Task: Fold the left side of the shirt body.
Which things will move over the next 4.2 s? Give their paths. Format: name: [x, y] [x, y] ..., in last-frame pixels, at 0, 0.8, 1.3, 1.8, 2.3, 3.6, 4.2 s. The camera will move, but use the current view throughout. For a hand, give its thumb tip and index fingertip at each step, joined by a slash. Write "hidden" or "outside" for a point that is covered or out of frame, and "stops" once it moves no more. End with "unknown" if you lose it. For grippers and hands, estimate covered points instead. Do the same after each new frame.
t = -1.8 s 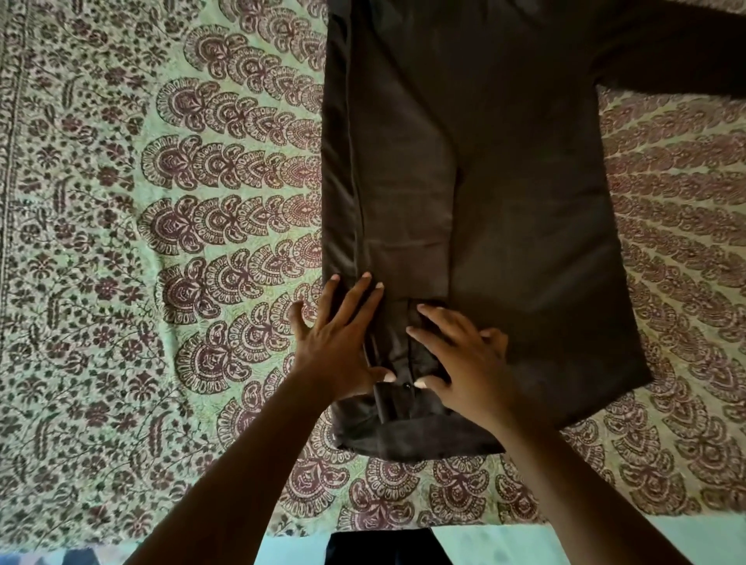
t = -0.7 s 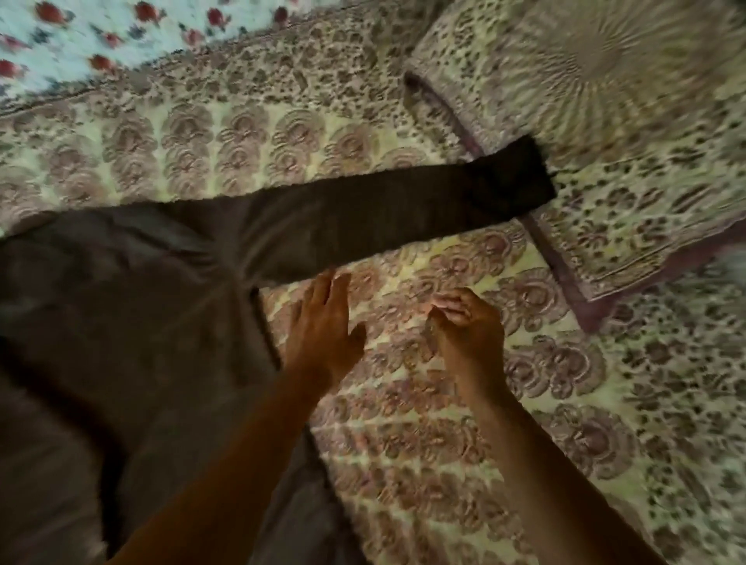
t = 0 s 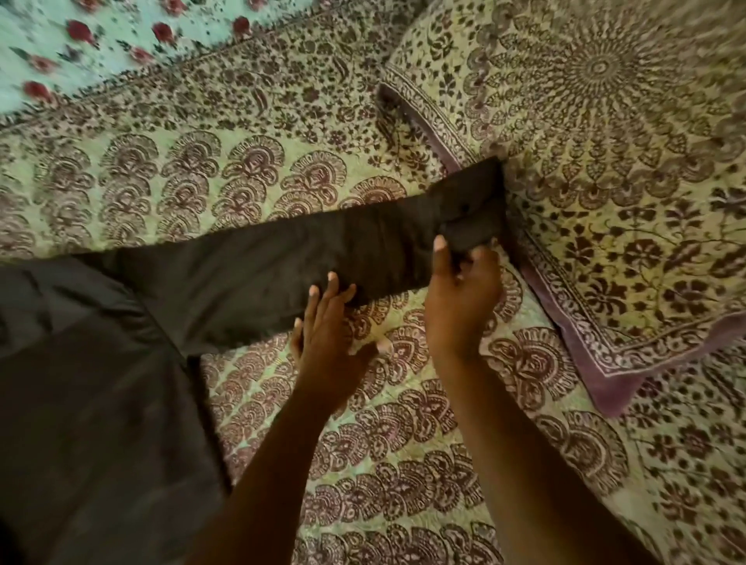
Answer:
dark brown button-up shirt: [93, 431] [110, 519] [128, 478] [69, 508] [61, 519] outside outside
left hand: [396, 329]/[351, 282] outside outside outside [2, 456]/[22, 400] outside outside
right hand: [443, 240]/[452, 238] [184, 344]/[177, 310] outside [40, 441]/[19, 402] [130, 411]/[125, 362] outside outside

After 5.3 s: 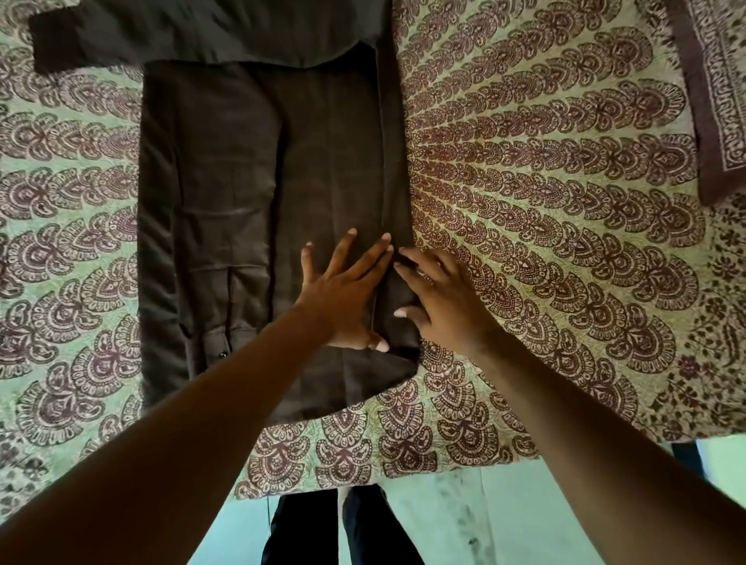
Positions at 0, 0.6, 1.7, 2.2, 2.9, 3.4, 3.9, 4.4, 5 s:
dark brown button-up shirt: [277, 163] [273, 165] [255, 106] [265, 110] [251, 116] [271, 148] [273, 161] stops
left hand: [389, 348]/[388, 244] [391, 339]/[382, 247] [82, 59]/[75, 45] [89, 26]/[36, 27] [283, 136]/[308, 113] [299, 266]/[317, 257] [313, 307]/[331, 301] [317, 327]/[306, 298] [319, 228]/[299, 198]
right hand: [400, 311]/[402, 267] [408, 334]/[409, 298] [181, 66]/[185, 41] [185, 67]/[194, 56] outside/[307, 61] [378, 180]/[371, 176] [375, 243]/[387, 233] [373, 261]/[387, 252] [376, 228]/[388, 214]

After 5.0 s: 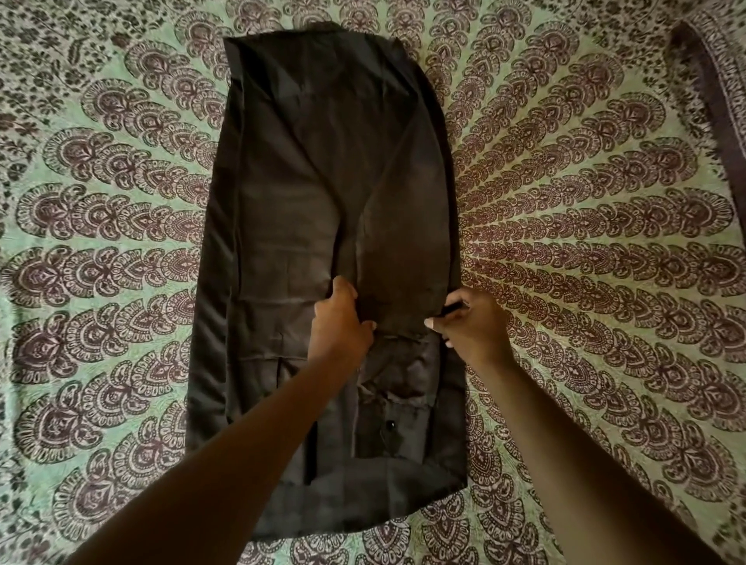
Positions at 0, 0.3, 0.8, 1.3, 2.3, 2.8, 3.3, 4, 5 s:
dark brown button-up shirt: [331, 262] [330, 263] [335, 251] [336, 226] [328, 228] [328, 234] [325, 232] [333, 233] [331, 252]
left hand: [371, 324]/[356, 297] [372, 316]/[357, 293] [395, 153]/[388, 127] [392, 144]/[393, 134] [388, 156]/[386, 147] [398, 143]/[380, 143] [389, 136]/[380, 149] [388, 156]/[379, 138] [378, 189]/[370, 162]
right hand: [426, 325]/[440, 313] [427, 312]/[445, 292] [428, 147]/[444, 141] [421, 56]/[428, 75] [404, 74]/[419, 73] [409, 71]/[414, 70] [399, 76]/[415, 81] [421, 195]/[438, 173] [423, 236]/[446, 201]

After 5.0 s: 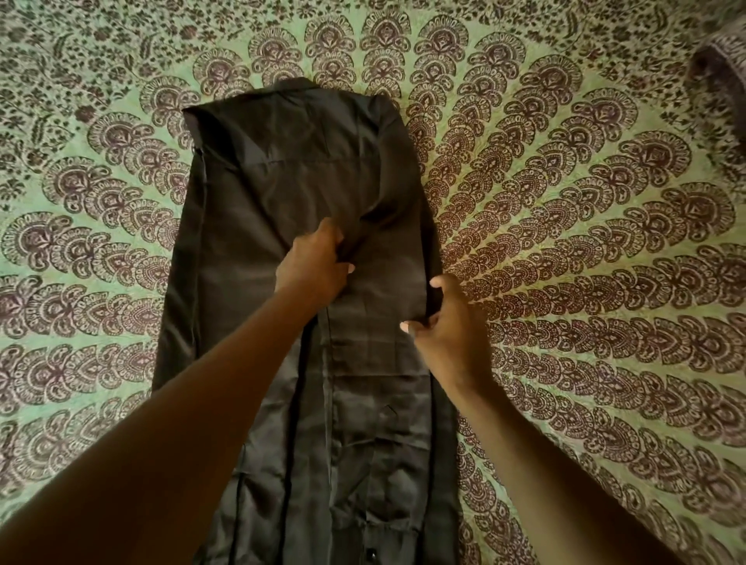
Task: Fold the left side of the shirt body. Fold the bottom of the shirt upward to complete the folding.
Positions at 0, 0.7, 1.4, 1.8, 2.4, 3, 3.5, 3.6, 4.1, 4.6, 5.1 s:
dark brown button-up shirt: [305, 332] [302, 351] [306, 367] [303, 363] [298, 365] [298, 365] [298, 365] [298, 365] [293, 368] [292, 297] [306, 269]
left hand: [351, 268]/[341, 238] [349, 379]/[343, 355] [327, 527]/[326, 502] [334, 547]/[328, 504] [304, 544]/[275, 478] [328, 457]/[316, 383] outside/[178, 553] outside outside/[195, 563] [159, 413]/[171, 428] [186, 335]/[189, 339]
right hand: [403, 322]/[429, 281] [400, 405]/[431, 355] [408, 551]/[427, 535] [413, 550]/[424, 540] [352, 557]/[356, 496] [345, 434]/[356, 383] outside/[409, 559] outside/[406, 564] outside/[397, 564] [417, 396]/[397, 390] [412, 311]/[416, 319]

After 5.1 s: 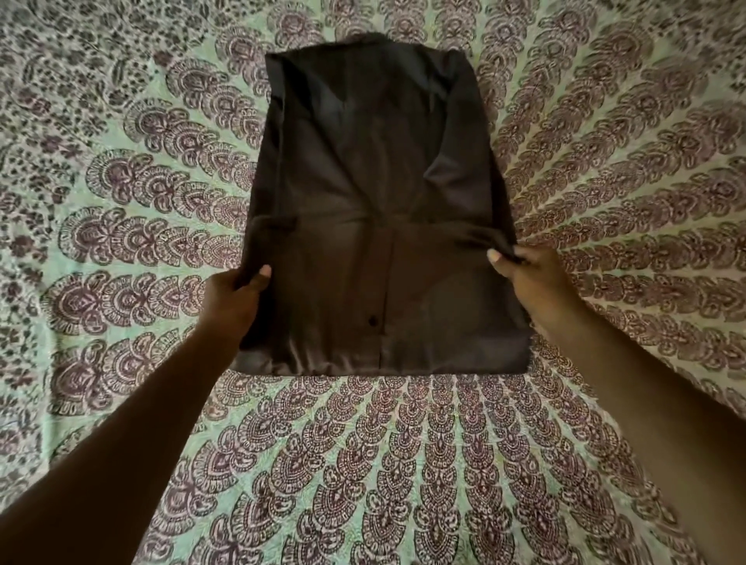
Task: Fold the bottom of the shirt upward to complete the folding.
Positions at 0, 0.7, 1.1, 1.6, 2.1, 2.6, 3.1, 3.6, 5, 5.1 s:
dark brown button-up shirt: [379, 215] [375, 216] [375, 216] [375, 216] [378, 209] [368, 153] [380, 141] [376, 141] [372, 136] [368, 136]
left hand: [270, 266]/[267, 274] [348, 296]/[335, 249] [336, 308]/[327, 249] [260, 394]/[273, 334] [254, 339]/[271, 323] [215, 137]/[228, 145] [260, 8]/[261, 22] [276, 52]/[251, 64] [256, 72]/[237, 72] [288, 67]/[261, 43]
right hand: [488, 254]/[487, 266] [369, 302]/[387, 259] [434, 305]/[441, 253] [480, 382]/[470, 330] [501, 355]/[490, 321] [533, 161]/[523, 155] [491, 20]/[487, 11] [486, 37]/[507, 62] [481, 91]/[497, 80] [448, 69]/[480, 48]

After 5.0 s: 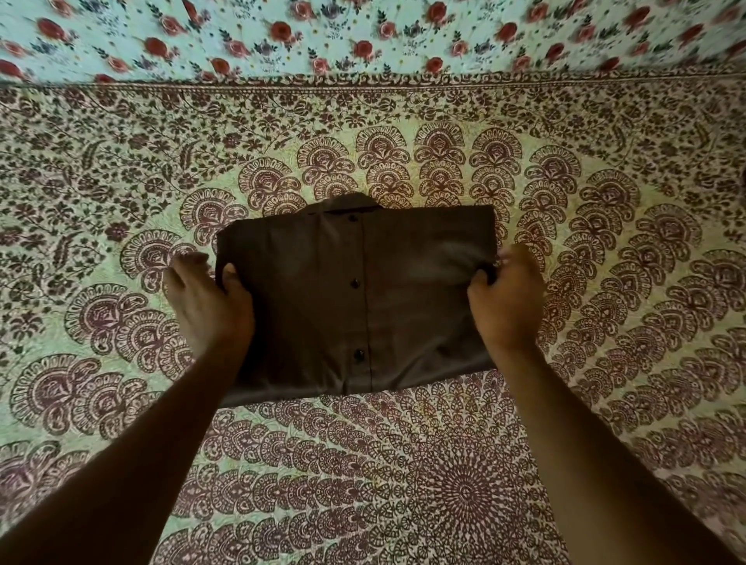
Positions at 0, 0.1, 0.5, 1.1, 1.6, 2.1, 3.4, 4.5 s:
dark brown button-up shirt: [361, 297] [358, 298] [358, 298] [358, 298] [358, 298] [376, 297] [244, 474] outside
left hand: [227, 268]/[205, 264] [265, 269]/[233, 241] [284, 289]/[242, 254] [283, 292]/[251, 250] [290, 338]/[222, 312] [285, 364]/[272, 332] outside/[43, 540] outside
right hand: [483, 271]/[499, 256] [446, 252]/[477, 227] [431, 247]/[470, 220] [435, 285]/[475, 236] [446, 318]/[477, 269] [248, 263]/[299, 309] outside outside

